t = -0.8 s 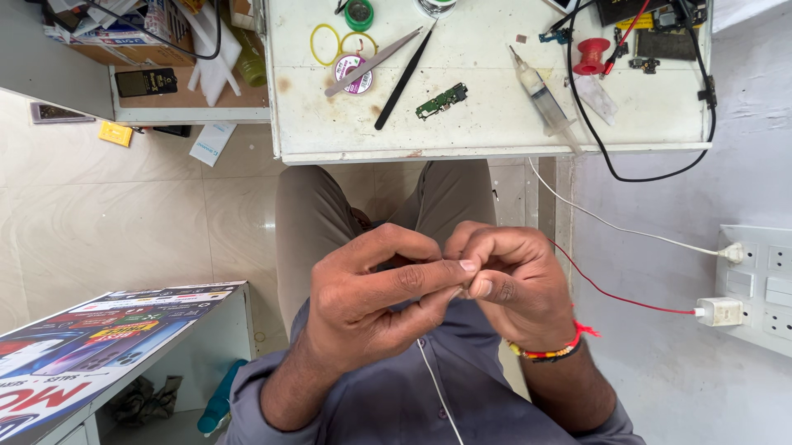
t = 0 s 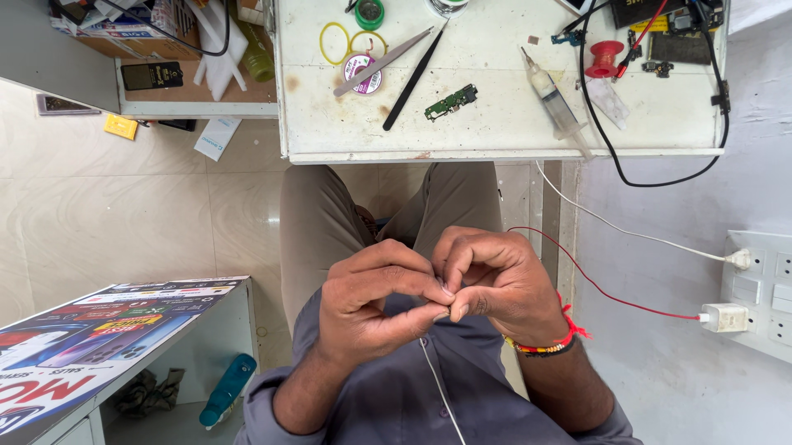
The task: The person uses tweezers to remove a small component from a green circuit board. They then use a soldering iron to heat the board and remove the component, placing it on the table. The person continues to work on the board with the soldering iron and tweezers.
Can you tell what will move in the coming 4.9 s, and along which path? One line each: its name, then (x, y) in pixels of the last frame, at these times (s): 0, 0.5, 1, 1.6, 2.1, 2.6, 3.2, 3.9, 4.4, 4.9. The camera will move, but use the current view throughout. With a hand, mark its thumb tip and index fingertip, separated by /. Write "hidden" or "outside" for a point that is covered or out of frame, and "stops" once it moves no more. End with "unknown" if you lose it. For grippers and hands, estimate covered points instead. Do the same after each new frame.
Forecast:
black tweezers: (413, 78) (413, 78) (413, 78) (413, 78) (413, 78) (413, 78) (410, 101) (422, 104) stops
short thin wire strand: (450, 300) (444, 297) (444, 294) (444, 291) (434, 273) hidden hidden hidden hidden hidden
left hand: (445, 310)/(441, 293) (443, 302)/(435, 291) (443, 300)/(436, 287) (443, 298)/(435, 285) (417, 283)/(412, 275) (364, 273)/(359, 271) (353, 267)/(349, 263) (346, 265)/(342, 260) (304, 293)/(303, 290) (279, 315)/(278, 310)
right hand: (455, 314)/(455, 295) (453, 302)/(451, 290) (451, 295)/(450, 287) (449, 291)/(450, 286) (457, 267)/(461, 263) (451, 152)/(440, 136) (422, 99)/(405, 92) (404, 117)/(370, 107) outside unknown

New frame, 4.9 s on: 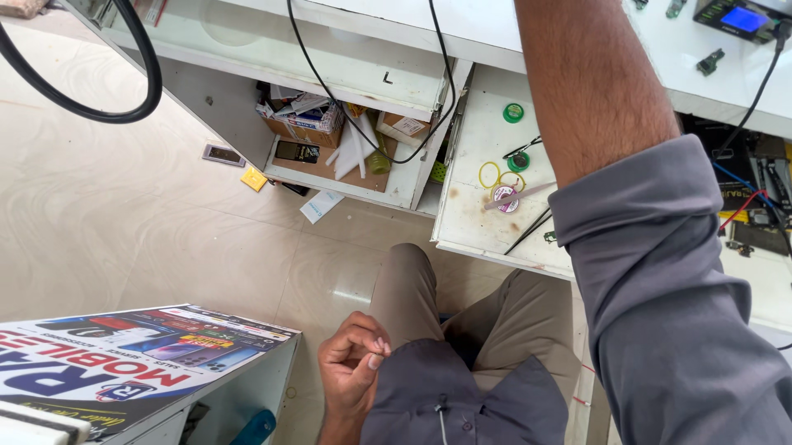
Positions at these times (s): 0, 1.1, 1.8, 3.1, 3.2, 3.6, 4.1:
soldering iron with dark handle: hidden (597, 313) (658, 330) (643, 323) (643, 324) (640, 323) (607, 313)
left hand: (380, 356)/(377, 351) (432, 341)/(430, 336) (485, 244)/(485, 237) (478, 225)/(476, 217) (477, 226)/(477, 214) (473, 230)/(467, 226) (462, 246)/(463, 234)

